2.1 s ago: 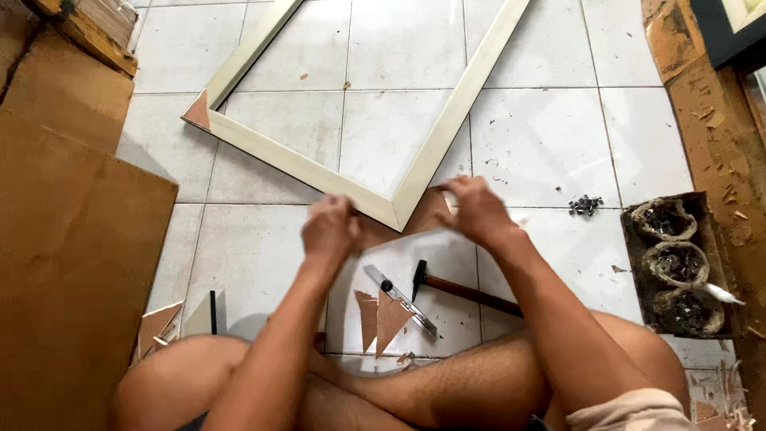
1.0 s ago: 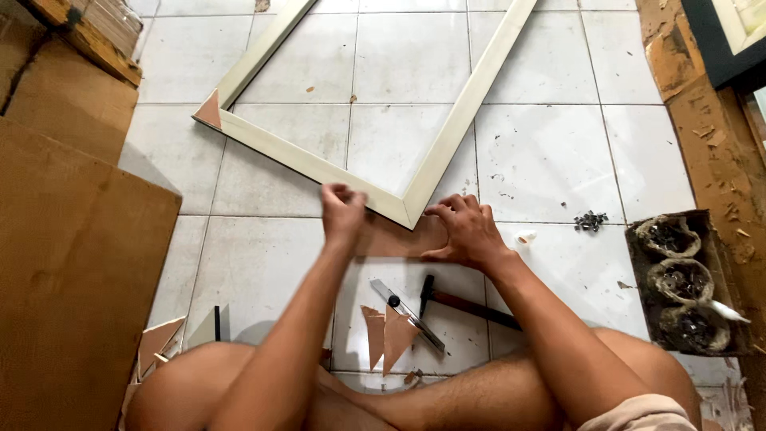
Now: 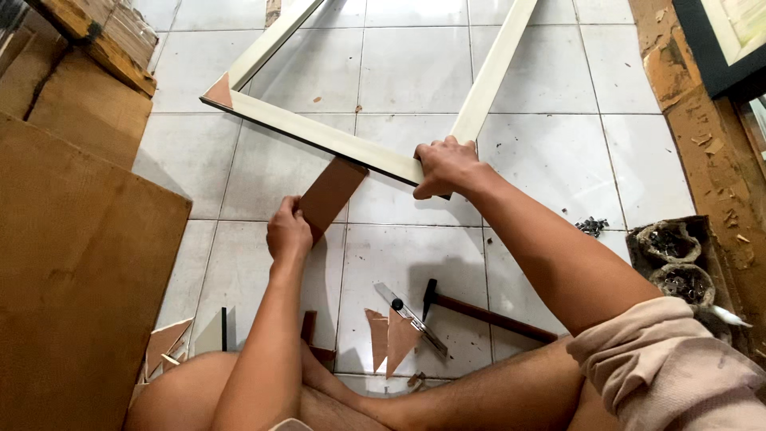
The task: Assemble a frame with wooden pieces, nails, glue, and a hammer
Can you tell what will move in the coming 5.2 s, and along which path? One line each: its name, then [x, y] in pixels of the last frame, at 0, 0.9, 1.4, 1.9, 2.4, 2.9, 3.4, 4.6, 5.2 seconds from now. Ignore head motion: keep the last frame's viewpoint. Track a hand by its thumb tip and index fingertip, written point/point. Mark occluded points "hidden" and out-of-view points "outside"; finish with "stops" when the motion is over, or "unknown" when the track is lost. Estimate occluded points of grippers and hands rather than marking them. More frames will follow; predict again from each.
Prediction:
cream wooden picture frame: [335, 141] [324, 162] [319, 177] stops
brown rectangular board: [330, 198] [407, 232] [402, 237] [384, 231] stops
left hand: [297, 214]/[302, 201] [388, 261]/[391, 230] [382, 254]/[392, 238] [417, 263]/[426, 231] [418, 267]/[419, 232] [423, 273]/[419, 235] [425, 274]/[420, 235] stops
right hand: [423, 196]/[420, 163] [413, 221]/[408, 187] [404, 233]/[401, 200] [493, 200]/[492, 185] [488, 242]/[487, 239] [425, 206]/[422, 197] [422, 207]/[414, 186] [419, 208]/[422, 179] [419, 210]/[425, 178]

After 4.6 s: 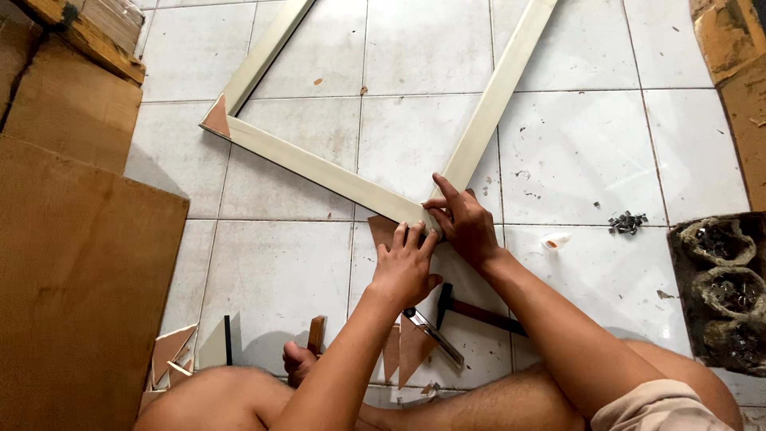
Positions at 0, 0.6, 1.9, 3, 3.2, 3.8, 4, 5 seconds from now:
hammer with wooden handle: [479, 314] [479, 314] [456, 244] [453, 216] [448, 231] [448, 234] [448, 234] [499, 293]
left hand: [440, 281]/[435, 234] [441, 283]/[436, 236] [449, 287]/[435, 238] [444, 284]/[435, 234] [443, 286]/[435, 236] [441, 284]/[434, 234] [441, 283]/[435, 234] [442, 293]/[417, 251]
right hand: [431, 207]/[434, 175] [431, 209]/[438, 174] [461, 262]/[443, 213] [454, 238]/[446, 195] [447, 238]/[440, 207] [444, 246]/[433, 204] [446, 250]/[432, 205] [589, 235]/[589, 234]

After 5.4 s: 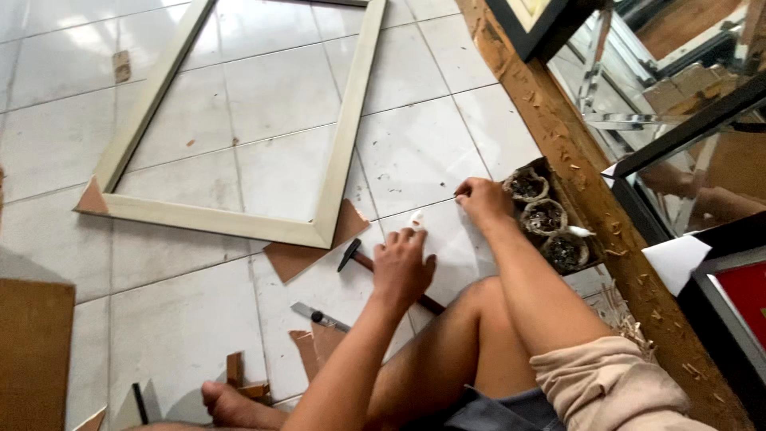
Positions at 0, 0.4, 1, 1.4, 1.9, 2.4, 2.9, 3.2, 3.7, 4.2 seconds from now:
hammer with wooden handle: [373, 267] [373, 267] [373, 267] [373, 267] [373, 267] [373, 267] [378, 275] [343, 213] [331, 236] [310, 233]
left hand: [432, 260]/[425, 234] [395, 266]/[392, 244] [337, 284]/[329, 245] [339, 287]/[321, 244] [344, 286]/[319, 243] [343, 286]/[319, 242] [338, 284]/[316, 243] [333, 283]/[319, 243] stops
right hand: [460, 200]/[457, 195] [459, 204]/[458, 201] [326, 208]/[317, 204] [320, 223]/[306, 227] [313, 227]/[299, 204] [311, 227]/[300, 200] [364, 289]/[380, 274] [344, 229]/[340, 200] [339, 253]/[328, 225] [318, 248]/[300, 216]

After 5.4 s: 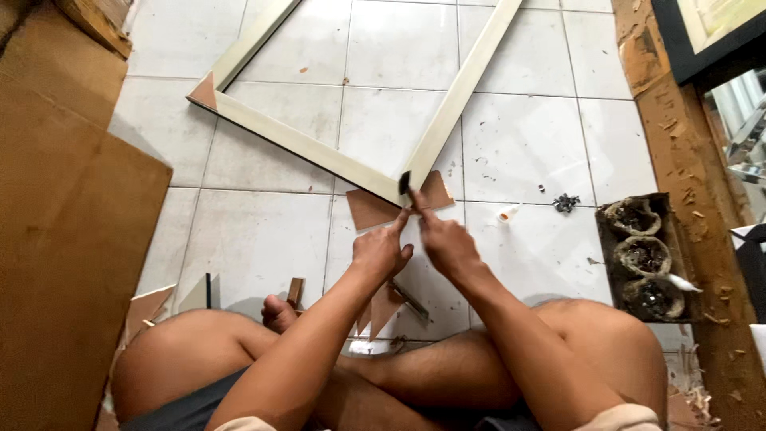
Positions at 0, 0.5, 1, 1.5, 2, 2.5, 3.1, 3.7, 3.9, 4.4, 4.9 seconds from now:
hammer with wooden handle: [421, 210] [477, 250] stops
left hand: [411, 248]/[407, 207] [433, 250]/[442, 211] [420, 251]/[418, 207] [420, 249]/[416, 206] [417, 250]/[415, 205] [415, 248]/[410, 206] [414, 241]/[408, 204] [410, 241]/[408, 203] [408, 242]/[406, 203] [410, 247]/[412, 210] [408, 245]/[411, 212]
right hand: [421, 221]/[410, 188] [510, 204]/[506, 206] [568, 199]/[567, 194] [553, 208]/[552, 203] [557, 190]/[561, 194] [425, 189]/[417, 180] [486, 167]/[480, 159] [580, 170]/[577, 160] [569, 167]/[569, 157] [410, 193]/[401, 180] [412, 197]/[408, 176]

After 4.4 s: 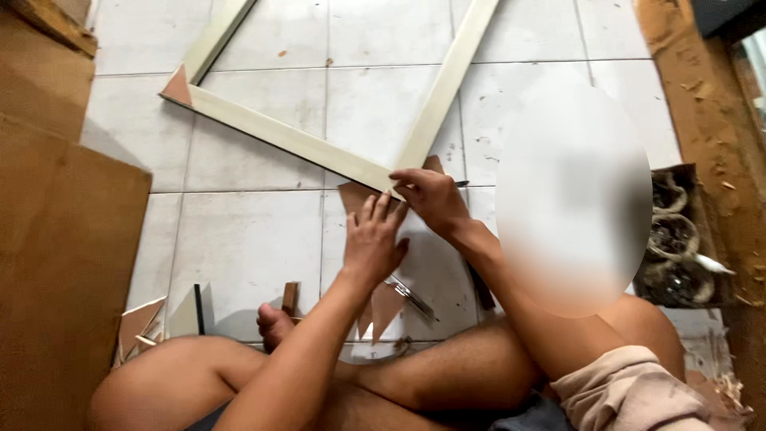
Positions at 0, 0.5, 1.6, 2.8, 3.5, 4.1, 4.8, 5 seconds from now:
hammer with wooden handle: [475, 278] [475, 278] [441, 195] [418, 207] [418, 216] [454, 267] [462, 260] [462, 260]
left hand: [406, 244]/[405, 204] [403, 242]/[405, 206] [399, 242]/[404, 204] [400, 247]/[404, 205] [399, 249]/[401, 206] [369, 299]/[372, 268] [386, 253]/[383, 246] [373, 221]/[365, 231]
right hand: [401, 187]/[390, 174] [404, 190]/[399, 167] [441, 213]/[447, 177] [421, 221]/[414, 211] [421, 227]/[409, 194] [426, 262]/[436, 239] [402, 303]/[407, 304] [399, 308]/[392, 290]

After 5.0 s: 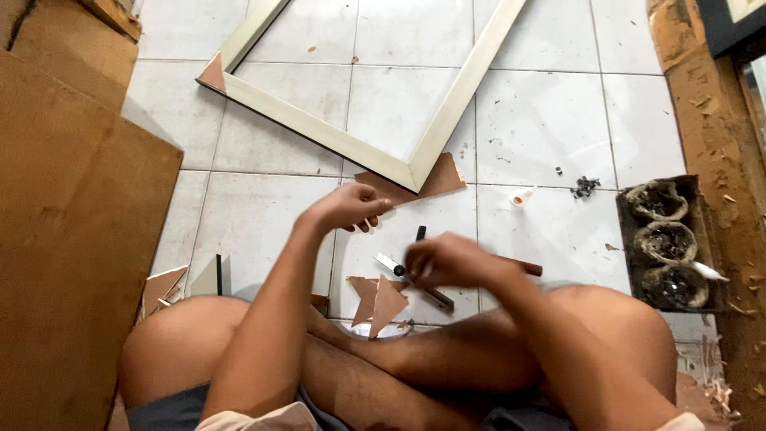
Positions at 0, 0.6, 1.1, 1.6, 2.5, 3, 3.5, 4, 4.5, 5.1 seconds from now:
brown triangular corner piece: [388, 304] [418, 177] [410, 165] [417, 162] [419, 163] [418, 165] [418, 165] [420, 165] [420, 167] [424, 175]
small white glue bottle: [521, 199] [521, 199] [521, 199] [521, 199] [521, 199] [521, 199] [521, 199] [521, 199] [521, 199] [526, 144]
left hand: [390, 206]/[382, 216] [344, 158]/[343, 156] [405, 195]/[411, 176] [401, 193]/[412, 178] [402, 193]/[410, 173] [401, 197]/[409, 171] [405, 188]/[411, 176] [403, 181]/[409, 175] [400, 183]/[420, 164] [412, 175]/[413, 174]
right hand: [409, 287]/[404, 271] [427, 177]/[420, 169] [416, 175]/[429, 182] [424, 176]/[431, 152] [423, 175]/[433, 150] [421, 175]/[429, 152] [421, 176]/[429, 158] [424, 176]/[431, 155] [421, 175]/[431, 157] [518, 139]/[519, 122]

